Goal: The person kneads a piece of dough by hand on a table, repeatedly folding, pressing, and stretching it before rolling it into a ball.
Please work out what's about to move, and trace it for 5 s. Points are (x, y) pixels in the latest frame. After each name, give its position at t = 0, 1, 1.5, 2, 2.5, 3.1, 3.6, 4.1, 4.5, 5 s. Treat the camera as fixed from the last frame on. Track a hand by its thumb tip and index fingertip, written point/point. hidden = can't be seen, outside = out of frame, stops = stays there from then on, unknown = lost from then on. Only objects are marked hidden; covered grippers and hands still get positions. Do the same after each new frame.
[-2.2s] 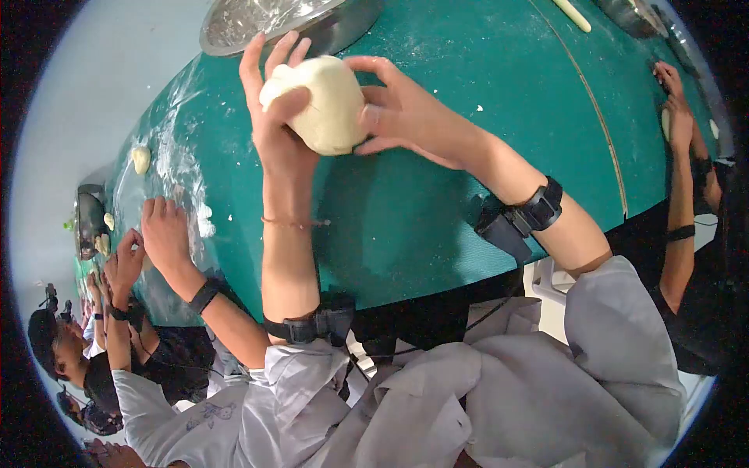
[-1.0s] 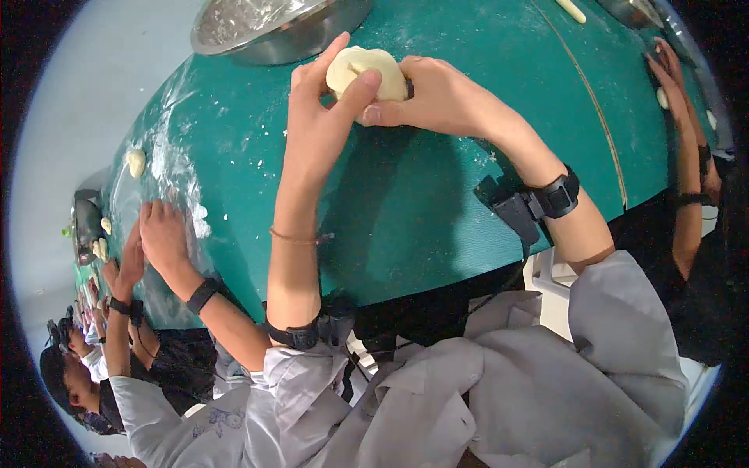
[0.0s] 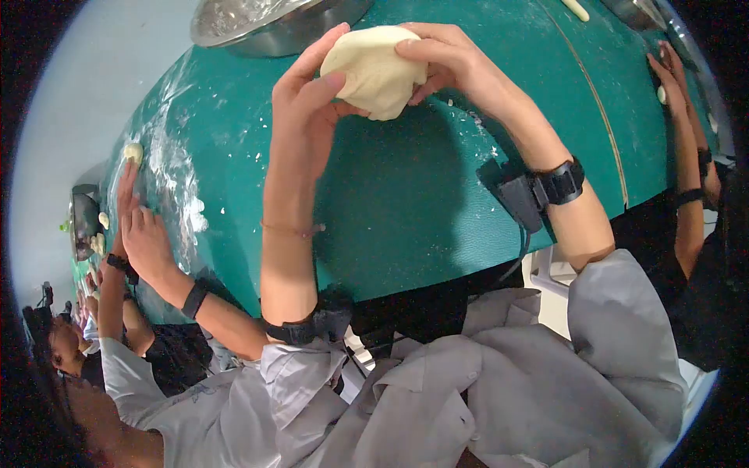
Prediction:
large pale dough lump: (374, 73) (372, 94) (373, 81) (379, 94) (380, 96) (376, 82) (376, 79) (372, 81) (371, 77) (380, 70)
left hand: (342, 70)/(349, 29) (337, 109)/(339, 39) (353, 110)/(354, 38) (389, 110)/(368, 60) (356, 109)/(365, 63) (324, 111)/(331, 65) (300, 116)/(309, 69) (279, 122)/(288, 75) (261, 130)/(271, 84) (258, 131)/(268, 90)
right hand: (396, 36)/(377, 44) (401, 77)/(372, 54) (382, 82)/(370, 50) (386, 103)/(379, 59) (399, 84)/(377, 71) (422, 63)/(405, 52) (446, 52)/(420, 39) (461, 47)/(435, 36) (470, 41)/(444, 28) (492, 34)/(468, 20)

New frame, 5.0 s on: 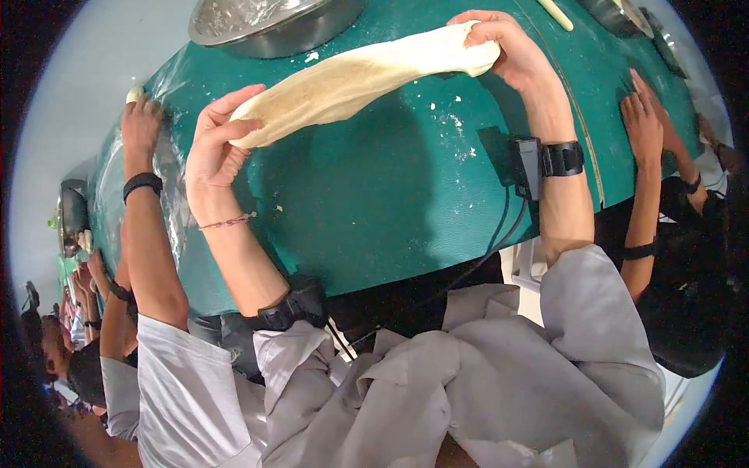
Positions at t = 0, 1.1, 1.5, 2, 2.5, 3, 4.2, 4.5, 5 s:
large pale dough lump: (365, 75) (343, 84) (359, 87) (373, 107) (376, 93) (341, 100) (364, 126) (399, 124) (362, 184)
left hand: (250, 129)/(261, 91) (248, 74)/(321, 36) (361, 94)/(324, 31) (355, 70)/(298, 38) (393, 110)/(348, 35) (355, 93)/(326, 49) (233, 80)/(253, 65) (236, 80)/(251, 64) (257, 74)/(275, 61)
right hand: (470, 42)/(449, 29) (361, 113)/(340, 67) (400, 96)/(382, 65) (371, 133)/(344, 68) (374, 80)/(392, 56) (358, 60)/(352, 29) (334, 112)/(347, 96) (417, 82)/(421, 79) (360, 213)/(350, 170)

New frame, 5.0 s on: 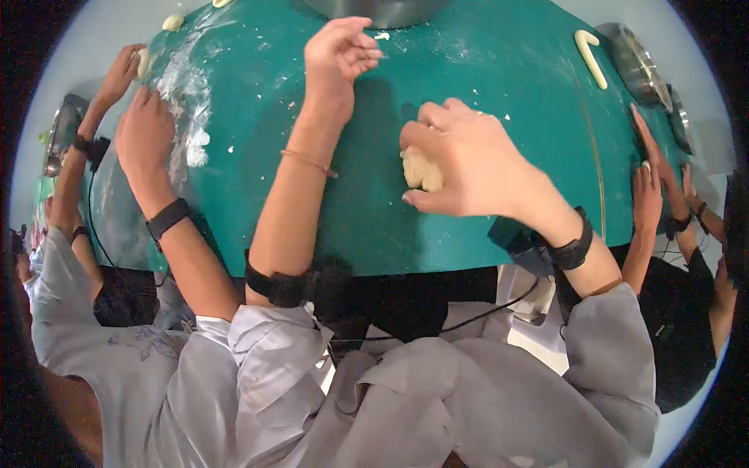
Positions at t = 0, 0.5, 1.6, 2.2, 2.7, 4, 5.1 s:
large pale dough lump: (428, 164) (456, 95) (380, 28) (414, 18) (423, 35) hidden (385, 146)
left hand: (348, 24)/(366, 21) (371, 26)/(385, 25) (311, 15)/(378, 9) (317, 4)/outside (346, 9)/(395, 3) (340, 8)/(354, 27) (344, 17)/(359, 36)
right hand: (418, 193)/(419, 147) (454, 58)/(449, 61) (373, 55)/(394, 27) (403, 43)/outside (417, 41)/(429, 5) (380, 158)/(390, 147) (350, 131)/(361, 115)

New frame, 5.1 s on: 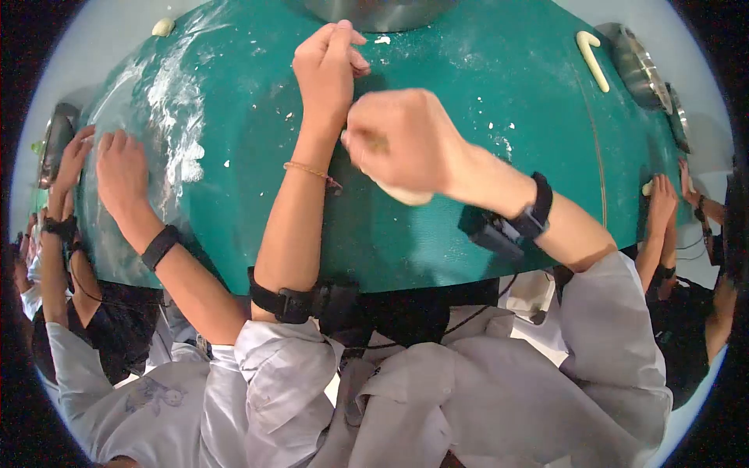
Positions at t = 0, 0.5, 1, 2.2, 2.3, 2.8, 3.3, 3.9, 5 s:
large pale dough lump: (398, 175) (398, 175) (426, 96) (658, 53) (628, 62) (408, 164) hidden (386, 156) (510, 101)
left hand: (345, 23)/(361, 43) (374, 26)/(391, 49) (314, 26)/(372, 26) (327, 19)/(358, 26) (325, 20)/(352, 27) (302, 17)/(333, 20) (314, 21)/(352, 25) (276, 19)/(310, 26) unknown
right hand: (355, 148)/(365, 131) (434, 214)/(434, 148) (420, 94)/(425, 66) (649, 59)/(652, 20) unknown

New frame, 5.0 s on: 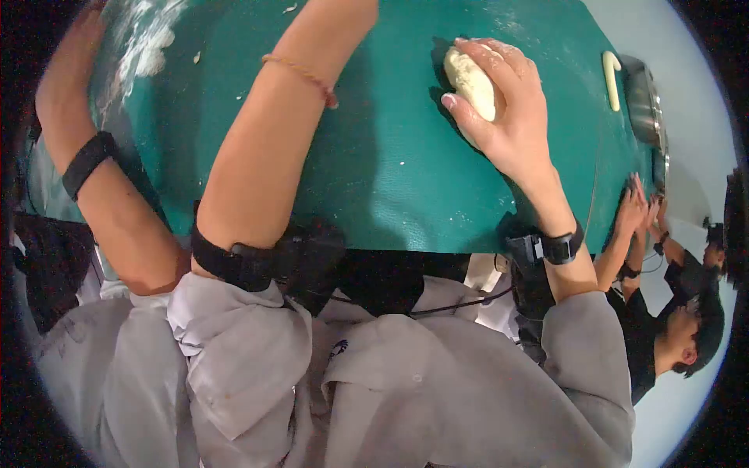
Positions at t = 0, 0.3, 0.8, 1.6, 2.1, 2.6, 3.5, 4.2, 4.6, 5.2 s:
large pale dough lump: (565, 85) (585, 88) (519, 59) (693, 114) (419, 44) (423, 57) (493, 61) (475, 91) stops

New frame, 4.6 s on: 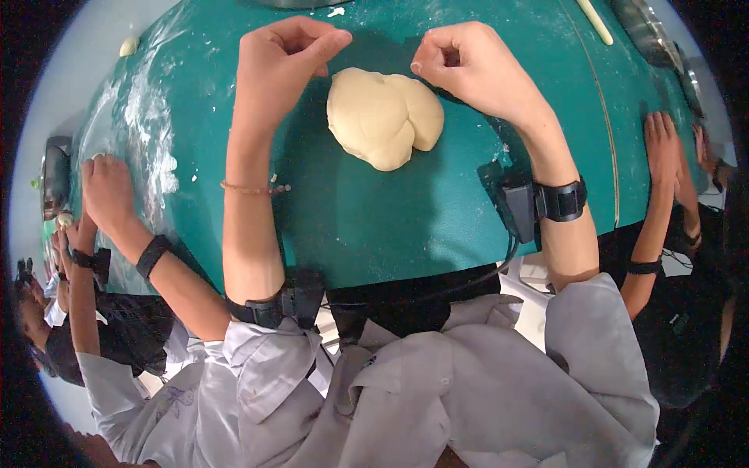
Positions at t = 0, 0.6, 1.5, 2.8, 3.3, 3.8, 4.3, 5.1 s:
large pale dough lump: (384, 117) (384, 117) (384, 117) (392, 117) (389, 115) (384, 108) (375, 108) (371, 103)
left hand: (346, 36)/(339, 39) (295, 3)/(293, 49) (351, 29)/(354, 44) (418, 101)/(396, 30) (391, 128)/(410, 44) (404, 113)/(400, 43) (364, 104)/(387, 54) (346, 78)/(367, 47)
right hand: (419, 63)/(432, 69) (415, 36)/(423, 46) (421, 38)/(430, 52) (429, 131)/(403, 77) (426, 121)/(397, 74) (410, 112)/(392, 62) (414, 97)/(392, 68) (413, 79)/(410, 65)

